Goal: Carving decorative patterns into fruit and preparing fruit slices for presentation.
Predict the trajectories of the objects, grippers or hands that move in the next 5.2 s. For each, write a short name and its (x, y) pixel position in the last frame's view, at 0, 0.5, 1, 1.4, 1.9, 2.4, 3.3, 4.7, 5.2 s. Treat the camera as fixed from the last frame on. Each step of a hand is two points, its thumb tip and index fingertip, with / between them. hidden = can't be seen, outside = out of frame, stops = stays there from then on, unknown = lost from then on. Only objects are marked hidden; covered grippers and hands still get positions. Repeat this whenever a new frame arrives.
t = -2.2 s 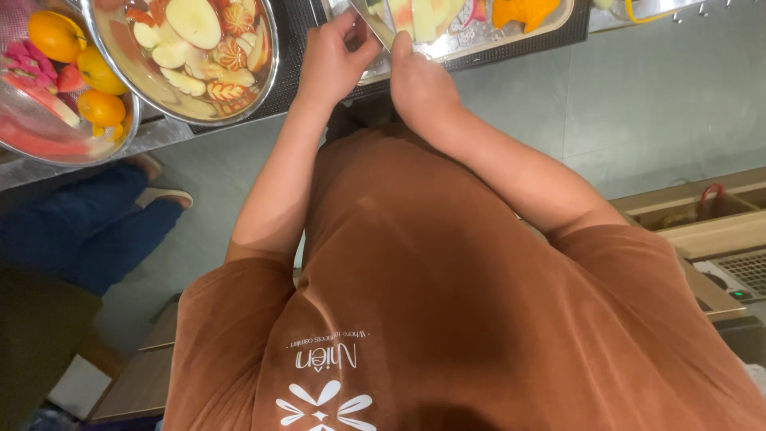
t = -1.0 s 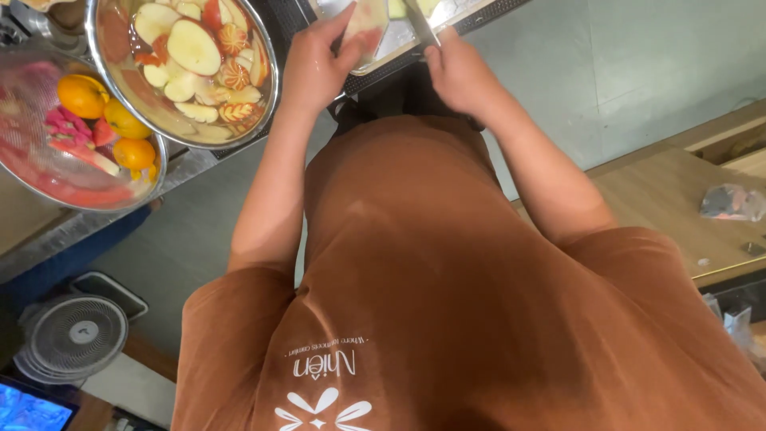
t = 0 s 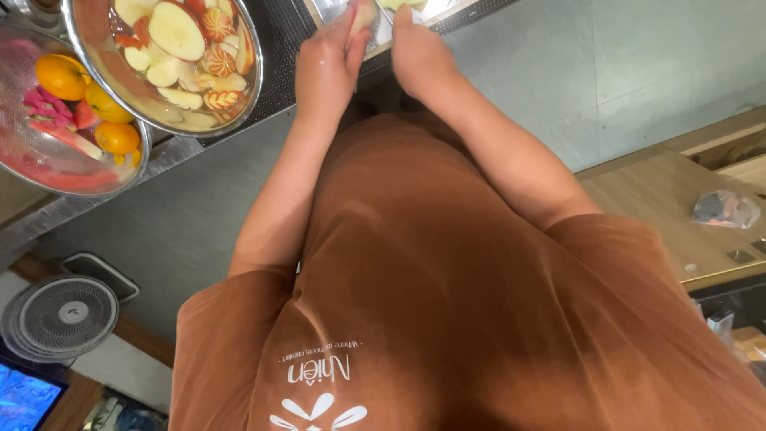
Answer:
kitchen knife with dark handle: (388, 14) (406, 24) (384, 38) (379, 30) (382, 18) (391, 18) (418, 27) (393, 32) (391, 26)
red watermelon piece: (363, 17) (346, 14) (349, 23) (343, 25) (347, 19) (355, 19) (359, 15) (359, 21) (362, 21)
left hand: (366, 32)/outside (359, 14)/outside (358, 29)/outside (358, 31)/(336, 5) (361, 34)/(339, 9) (367, 26)/(344, 2) (349, 21)/outside (351, 22)/(338, 10) (355, 29)/outside
right hand: (403, 27)/(408, 23) (407, 39)/(422, 36) (400, 62)/(413, 57) (406, 55)/(409, 42) (407, 45)/(409, 17) (409, 35)/(414, 28) (422, 55)/(436, 49) (408, 57)/(414, 44) (407, 53)/(410, 31)

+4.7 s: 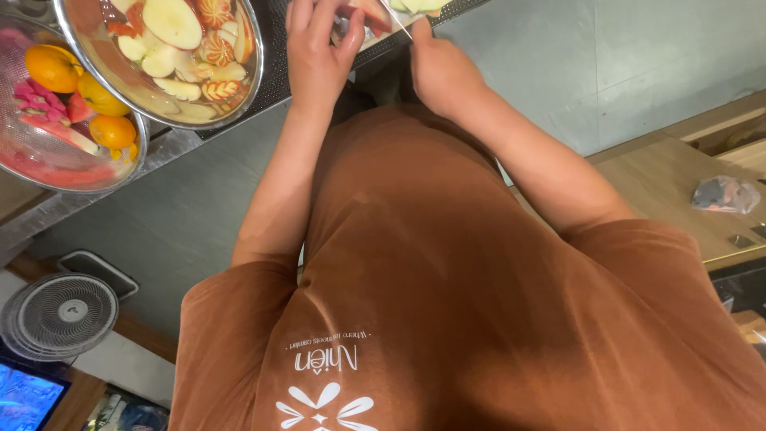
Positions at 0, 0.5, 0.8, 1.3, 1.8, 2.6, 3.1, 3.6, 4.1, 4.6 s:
kitchen knife with dark handle: (400, 24) (397, 17) (402, 24) (402, 25) (390, 25) (407, 24) (417, 21) (381, 30) (382, 30) (384, 14)
red watermelon piece: (366, 12) (368, 11) (370, 15) (355, 4) (343, 13) (355, 7) (354, 12) (356, 17) (358, 21) (361, 8)
left hand: (358, 13)/outside (361, 20)/outside (363, 23)/(362, 2) (349, 22)/outside (347, 22)/(338, 7) (340, 8)/outside (332, 18)/outside (374, 31)/outside (382, 30)/(339, 2) (378, 24)/outside
right hand: (414, 49)/(421, 36) (413, 45)/(416, 23) (413, 43)/(423, 35) (418, 49)/(430, 32) (421, 47)/(422, 35) (427, 48)/(432, 40) (422, 44)/(423, 23) (410, 61)/(417, 57) (415, 57)/(418, 52) (404, 27)/(410, 15)

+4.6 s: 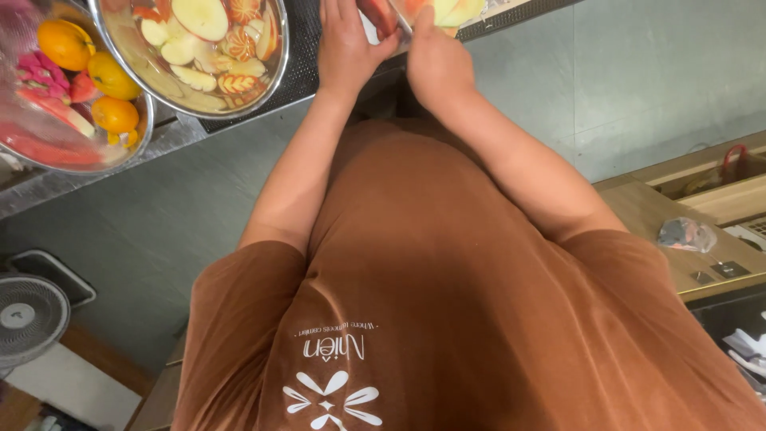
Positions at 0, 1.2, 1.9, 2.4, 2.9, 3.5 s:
kitchen knife with dark handle: (403, 23) (505, 54) (538, 92) (510, 103) (507, 99) (461, 82)
red watermelon piece: (378, 16) (306, 1) stops
bunch of pale green watermelon rind scraps: (455, 11) outside outside outside outside outside
left hand: (397, 30)/outside (404, 31)/outside (393, 32)/outside (397, 8)/outside (406, 21)/outside outside/(364, 9)
right hand: (420, 37)/(427, 27) (516, 93)/(536, 78) (543, 126)/(564, 118) (520, 134)/(538, 126) (516, 131)/(535, 122) (478, 120)/(490, 105)

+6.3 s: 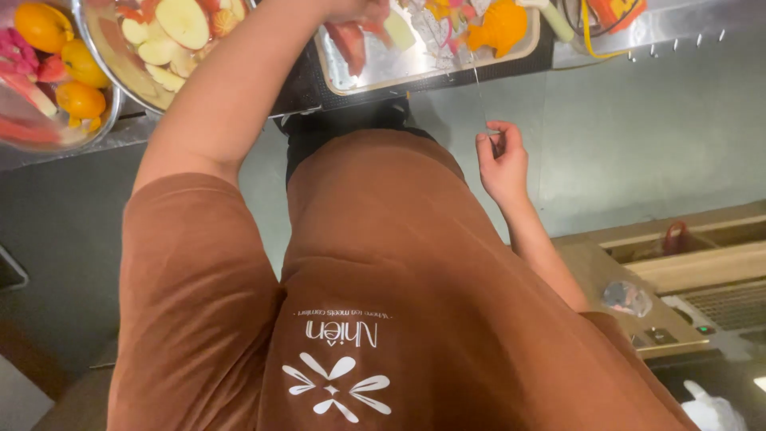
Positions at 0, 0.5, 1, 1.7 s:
kitchen knife with dark handle: (483, 105) (474, 75) (456, 91) (426, 91)
red watermelon piece: (347, 46) (347, 46) (347, 46) (378, 68)
right hand: (481, 135)/(490, 126) (475, 112)/(483, 103) (457, 125)/(466, 116) (441, 117)/(445, 107)

